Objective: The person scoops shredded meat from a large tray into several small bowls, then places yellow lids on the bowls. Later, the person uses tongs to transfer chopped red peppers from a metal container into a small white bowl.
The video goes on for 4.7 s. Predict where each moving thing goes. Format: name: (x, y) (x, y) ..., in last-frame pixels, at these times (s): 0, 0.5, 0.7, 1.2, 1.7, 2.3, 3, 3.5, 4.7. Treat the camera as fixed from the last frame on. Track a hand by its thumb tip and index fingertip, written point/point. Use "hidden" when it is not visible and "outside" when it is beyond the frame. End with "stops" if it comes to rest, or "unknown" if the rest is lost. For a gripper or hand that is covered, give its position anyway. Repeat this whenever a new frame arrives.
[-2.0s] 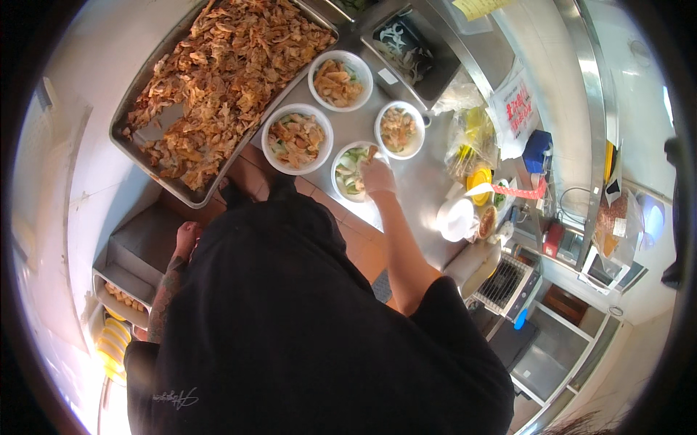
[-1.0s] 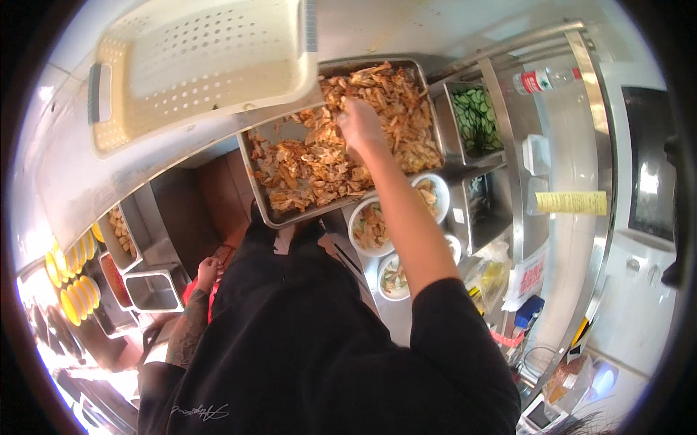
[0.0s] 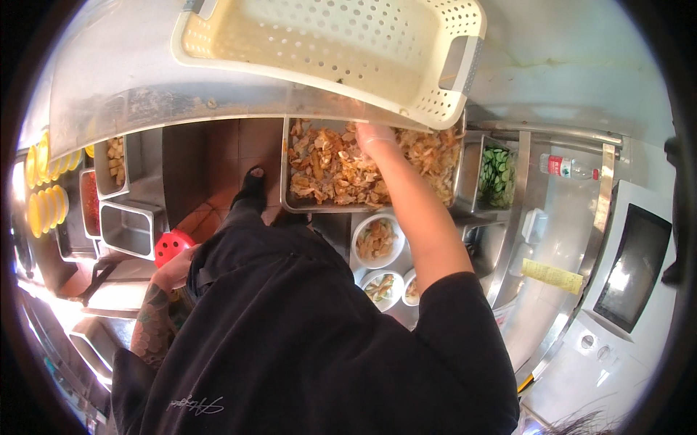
left hand: (210, 261)/(216, 247) (214, 264)/(215, 236) (226, 239)/(231, 225) (216, 258)/(222, 232) (220, 225)/(222, 221) (198, 239)/(203, 240) (196, 247)/(196, 247) (203, 227)/(204, 224) (221, 186)/(223, 185)
right hand: (362, 112)/(362, 114) (398, 117)/(398, 108) (402, 116)/(398, 122) (371, 132)/(377, 134) (381, 114)/(381, 115) (376, 112)/(375, 116) (365, 110)/(365, 116) (405, 101)/(404, 106) (371, 287)/(369, 290)

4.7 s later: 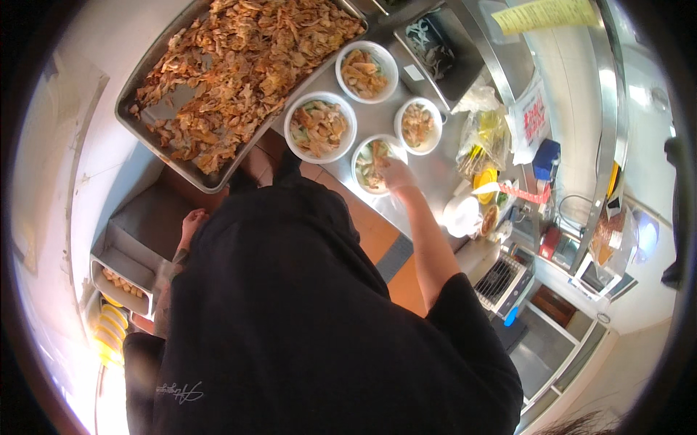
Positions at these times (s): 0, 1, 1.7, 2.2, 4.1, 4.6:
left hand: (201, 212)/(203, 209) (204, 213)/(203, 210) (202, 212)/(203, 208) (202, 211)/(202, 208) (232, 249)/(235, 249) (224, 248)/(228, 245)
right hand: (377, 166)/(381, 168) (381, 157)/(380, 163) (377, 164)/(381, 164) (390, 161)/(390, 156) (385, 151)/(382, 146) (376, 137)/(383, 134)

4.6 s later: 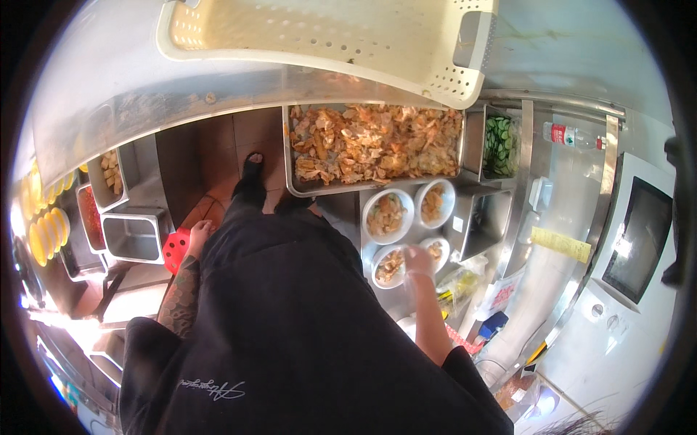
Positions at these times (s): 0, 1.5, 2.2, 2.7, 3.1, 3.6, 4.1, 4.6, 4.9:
handful of shredded meat: hidden hidden (425, 168) (389, 256) (383, 257) hidden hidden hidden hidden
left hand: (208, 222)/(211, 221) (219, 202)/(223, 202) (201, 213)/(204, 214) (213, 168)/(213, 170) (223, 171)/(225, 172) (222, 191)/(221, 192) (211, 223)/(213, 223) (201, 214)/(203, 215) (194, 192)/(194, 192)
right hand: (404, 246)/(407, 246) (359, 113)/(358, 110) (421, 173)/(424, 180) (397, 260)/(397, 257) (395, 264)/(391, 262) (410, 142)/(404, 139) (346, 92)/(352, 87) (336, 91)/(335, 91) (416, 225)/(415, 226)

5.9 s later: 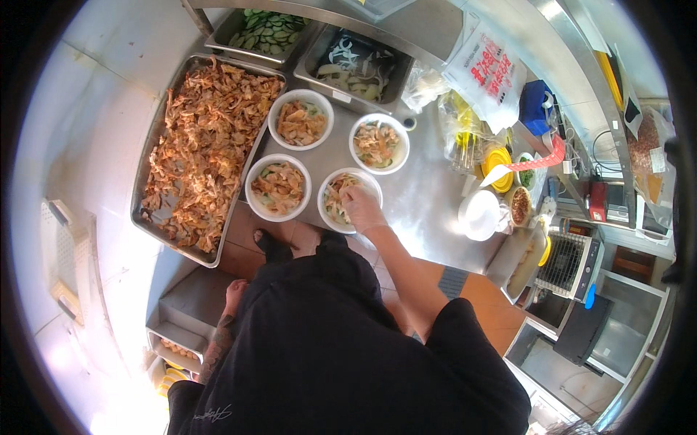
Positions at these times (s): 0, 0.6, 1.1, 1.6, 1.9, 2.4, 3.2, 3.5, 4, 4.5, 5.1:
empty steel pan: (228, 369) (228, 369) (228, 369) (228, 369) (228, 369) (231, 356) (332, 425) (337, 434) (337, 434) hidden hidden
steel pan of tofu cubes: (178, 351) (178, 351) (178, 351) (178, 351) (178, 351) (178, 351) (199, 343) (215, 359) (224, 372) (231, 353) hidden
left hand: (243, 281)/(245, 279) (294, 256)/(296, 240) (302, 256)/(303, 242) (337, 241)/(336, 240) (297, 257)/(292, 251) (255, 354)/(260, 353) (358, 410)/(359, 409) (376, 423)/(377, 417) (248, 347)/(252, 348) (251, 353)/(254, 346) (395, 220)/(399, 204)
right hand: (346, 197)/(346, 197) (357, 173)/(357, 176) (310, 130)/(313, 125) (344, 142)/(314, 138) (297, 148)/(273, 164) (197, 314)/(198, 314) (198, 308)/(198, 305) (212, 322)/(214, 317) (208, 348)/(209, 339) (204, 294)/(206, 287) (436, 273)/(432, 278)

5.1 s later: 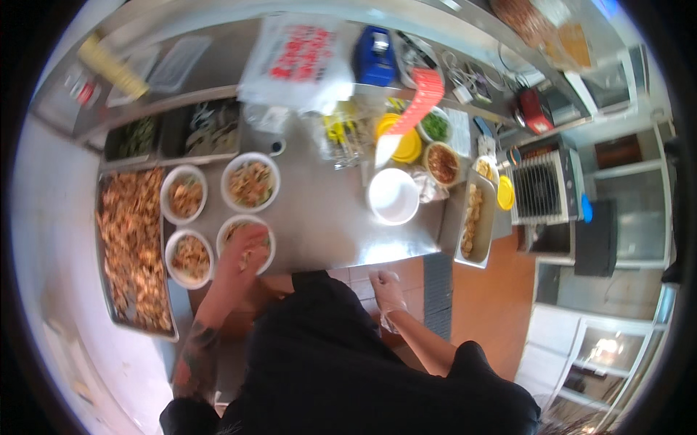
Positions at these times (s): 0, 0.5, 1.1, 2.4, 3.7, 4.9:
white bowl of meat and vegetables: (245, 245) (245, 245) (245, 245) (245, 245) (280, 255) hidden
white bowl of meat and vegetables: (251, 182) (251, 182) (251, 182) (251, 182) (251, 182) (252, 231)
round yellow lid: hidden hidden hidden (235, 239) (279, 254) (279, 256)
left hand: (261, 252)/(263, 235) (405, 169)/(403, 156) (380, 155)/(384, 147) (217, 221)/(212, 219) (261, 233)/(251, 227) (225, 238)/(227, 245)
right hand: (373, 274)/(375, 280) (384, 324)/(378, 328) (380, 346)/(376, 347) (394, 292)/(392, 296) (393, 287)/(393, 291) (390, 297)/(389, 302)

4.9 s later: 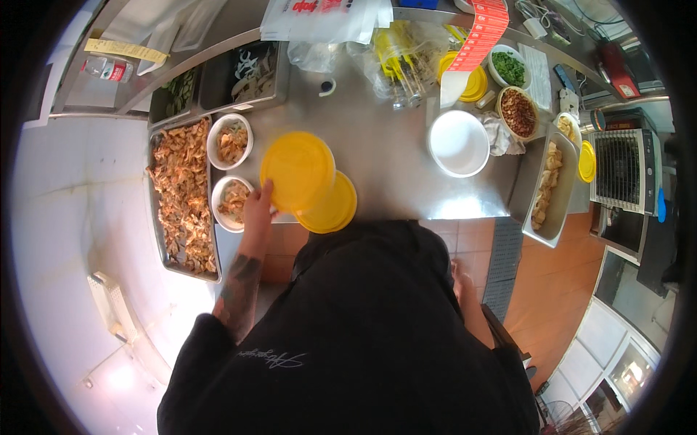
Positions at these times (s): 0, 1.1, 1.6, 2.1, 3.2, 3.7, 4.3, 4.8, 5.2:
white bowl of meat and vegetables: (233, 203) (233, 203) (233, 203) hidden hidden hidden hidden (260, 197) (286, 209)
round yellow lid: (297, 172) (317, 200) (317, 200) (317, 200) (317, 200) (317, 200) (317, 200) (317, 200) hidden
round yellow lid: hidden (232, 202) (246, 195) (250, 198) (250, 198) (250, 198) (249, 196) (264, 193) (304, 201)
round yellow lid: hidden hidden (243, 195) (220, 154) (247, 135) stops
round yellow lid: hidden hidden hidden hidden (244, 134) (259, 144) (464, 76) (450, 74) (450, 74)
left hand: (269, 183)/(274, 190) (215, 214)/(219, 219) (227, 209)/(226, 216) (203, 174)/(207, 175) (229, 146)/(231, 151) (234, 164)/(237, 161) (242, 174)/(237, 169) (245, 211)/(246, 215) (268, 218)/(270, 217)
right hand: (450, 259)/(448, 264) (457, 229)/(456, 232) (453, 243)/(454, 248) (459, 239)/(456, 242) (455, 244)/(451, 248) (418, 205)/(416, 198) (488, 89)/(493, 85) (403, 177)/(407, 168) (353, 200)/(356, 203)

